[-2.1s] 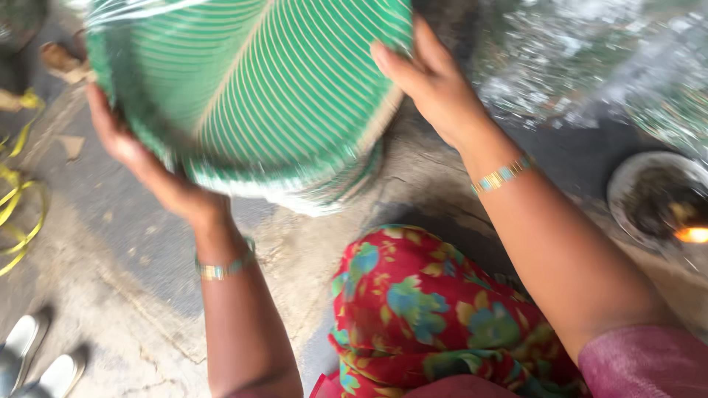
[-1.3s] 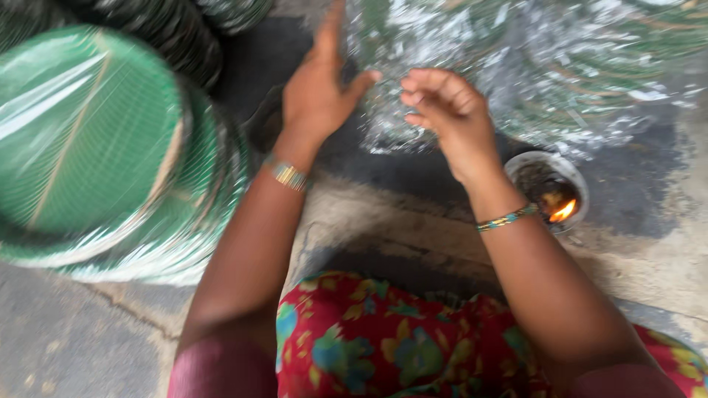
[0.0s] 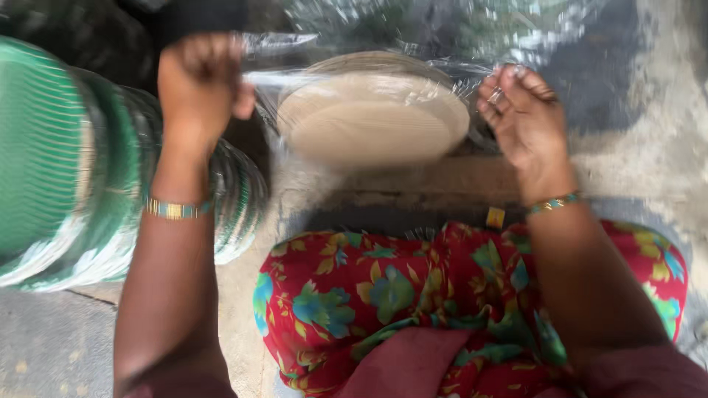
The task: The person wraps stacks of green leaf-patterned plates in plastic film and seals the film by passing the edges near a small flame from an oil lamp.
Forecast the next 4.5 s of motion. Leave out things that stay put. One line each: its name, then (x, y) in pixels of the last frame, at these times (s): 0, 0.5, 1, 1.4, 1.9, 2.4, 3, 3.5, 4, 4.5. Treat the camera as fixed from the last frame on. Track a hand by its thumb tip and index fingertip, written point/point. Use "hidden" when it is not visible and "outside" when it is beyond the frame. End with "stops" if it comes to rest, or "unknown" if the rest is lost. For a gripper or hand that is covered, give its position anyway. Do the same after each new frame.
plastic-wrapped pack of green plates: (372, 113) (392, 151) (388, 154) (389, 145) (474, 227) (413, 184) (441, 172) (437, 173) (428, 187) (422, 189)
left hand: (232, 55)/(238, 64) (310, 218)/(293, 209) (353, 216)/(352, 221) (342, 188)/(348, 196) (305, 117)/(308, 102) (350, 115)/(346, 111) (419, 98)/(413, 99) (405, 99)/(402, 98) (382, 136)/(385, 131) (341, 124)/(354, 130)
right hand: (502, 79)/(499, 81) (455, 208)/(475, 201) (429, 208)/(428, 215) (456, 181)/(451, 185) (471, 161)/(461, 162) (482, 160)/(482, 159) (505, 149)/(509, 144) (505, 144)/(516, 140) (430, 150)/(430, 149) (417, 143)/(416, 137)

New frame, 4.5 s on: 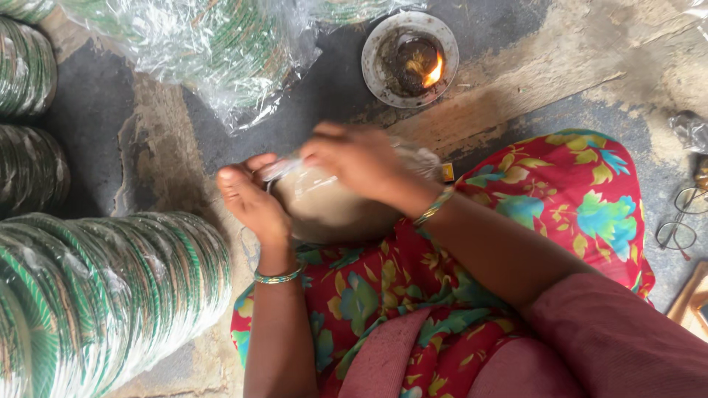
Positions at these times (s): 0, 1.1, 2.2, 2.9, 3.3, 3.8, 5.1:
plastic-wrapped pack of green plates: (345, 199) (341, 165) (337, 150) (362, 190) outside (365, 172) (369, 187)
left hand: (234, 170)/(255, 168) (289, 168)/(271, 164) (297, 190)/(277, 176) (235, 225)/(231, 207) (215, 122)/(215, 115) (284, 155)/(282, 152) (324, 153)/(323, 147)
right hand: (316, 159)/(313, 153) (410, 114)/(410, 114) (404, 167)/(412, 140) (483, 145)/(455, 130) (408, 88)/(408, 106) (413, 119)/(416, 120) (375, 151)/(366, 138)

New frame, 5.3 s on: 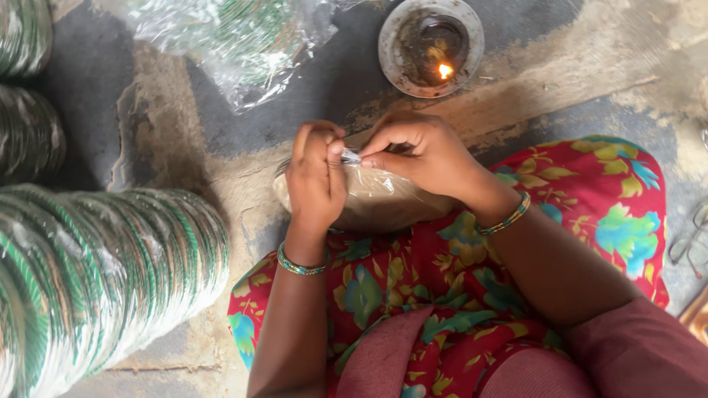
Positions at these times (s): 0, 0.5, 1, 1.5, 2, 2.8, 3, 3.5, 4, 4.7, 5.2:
plastic-wrapped pack of green plates: (374, 193) (388, 156) (386, 141) (351, 150) (118, 258) outside outside outside stops
left hand: (339, 136)/(337, 139) (284, 123)/(309, 139) (334, 136)/(317, 149) (314, 178)/(254, 137) outside outside outside outside outside (51, 180)/outside outside
right hand: (368, 160)/(365, 154) (446, 91)/(448, 98) (458, 87)/(455, 93) (442, 114)/(431, 115) (254, 191)/(218, 133) outside outside outside outside (282, 126)/(268, 117) (323, 75)/(308, 65)

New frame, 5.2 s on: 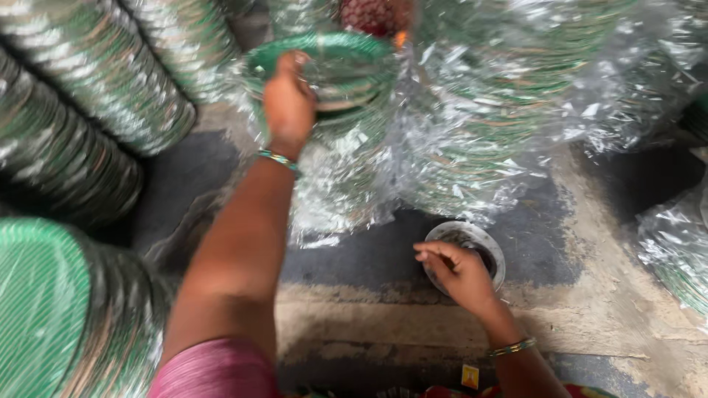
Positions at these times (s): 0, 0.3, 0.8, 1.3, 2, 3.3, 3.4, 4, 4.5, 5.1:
plastic-wrapped pack of green plates: (323, 75) (393, 117) (378, 289) (376, 295) (386, 282) (382, 286) (379, 289) outside (377, 312) (413, 320)
left hand: (304, 77)/(305, 58) (380, 100)/(394, 80) (265, 244)/(272, 234) (284, 332)/(273, 320) (339, 341)/(335, 339) (327, 337)/(329, 330) (324, 335)/(327, 329) (244, 387)/(234, 396) (322, 254)/(318, 256) (397, 248)/(391, 246)
right hand: (424, 257)/(415, 246) (451, 233)/(466, 209) (471, 262)/(464, 258) (447, 368)/(451, 368) (425, 356)/(422, 361) (438, 326)/(431, 336) (440, 328)/(433, 336) (504, 345)/(494, 324) (451, 299)/(443, 299) (477, 299)/(479, 293)

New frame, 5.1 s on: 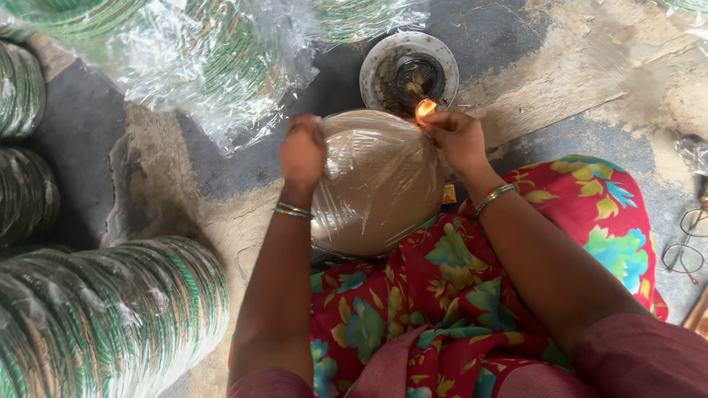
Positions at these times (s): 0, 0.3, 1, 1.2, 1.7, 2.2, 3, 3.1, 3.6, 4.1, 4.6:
plastic-wrapped pack of green plates: (373, 182) (380, 179) (375, 226) (384, 211) (409, 168) (361, 189) (342, 218) (336, 216) (321, 169) (332, 177) (270, 25)
left hand: (317, 120)/(313, 121) (329, 115)/(323, 116) (290, 199)/(293, 193) (259, 203)/(274, 200) (321, 199)/(323, 188) (308, 199)/(287, 188) (289, 221)/(265, 188) (300, 229)/(259, 194) (296, 239)/(259, 202) (282, 244)/(280, 239) (197, 171)/(203, 169)
right hand: (428, 128)/(428, 120) (436, 122)/(450, 114) (353, 187)/(344, 165) (292, 212)/(287, 206) (450, 90)/(446, 93) (422, 121)/(420, 128) (393, 193)/(393, 181) (391, 190)/(389, 176) (395, 187)/(410, 167) (423, 203)/(420, 193) (402, 110)/(394, 114)

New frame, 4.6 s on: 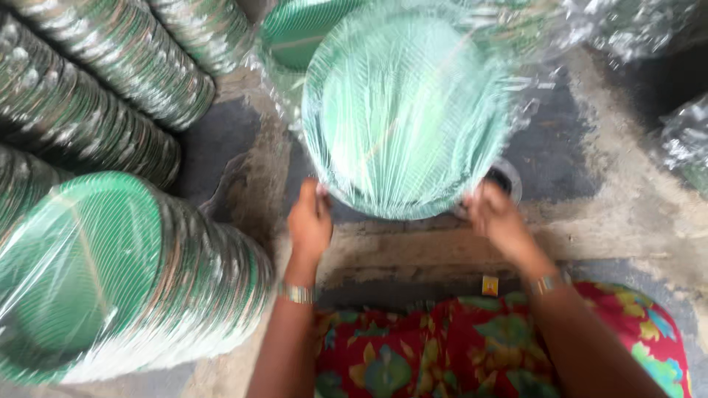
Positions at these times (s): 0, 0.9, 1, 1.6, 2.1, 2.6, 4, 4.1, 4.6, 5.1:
plastic-wrapped pack of green plates: (406, 111) (449, 259) (443, 260) (423, 267) (432, 264) (434, 243) (19, 302) stops
left hand: (320, 189)/(323, 189) (390, 216)/(386, 216) (380, 216)/(377, 216) (376, 217)/(374, 218) (376, 212)/(378, 214) (397, 239)/(372, 222) outside outside (336, 114)/(289, 71) (256, 3)/(280, 32)
right hand: (477, 198)/(469, 200) (507, 219)/(522, 220) (501, 218)/(515, 218) (451, 234)/(447, 224) (451, 227)/(453, 223) (501, 213)/(497, 218) (132, 266)/(124, 220) (159, 258)/(147, 217) (385, 106)/(391, 76) (408, 95)/(423, 63)

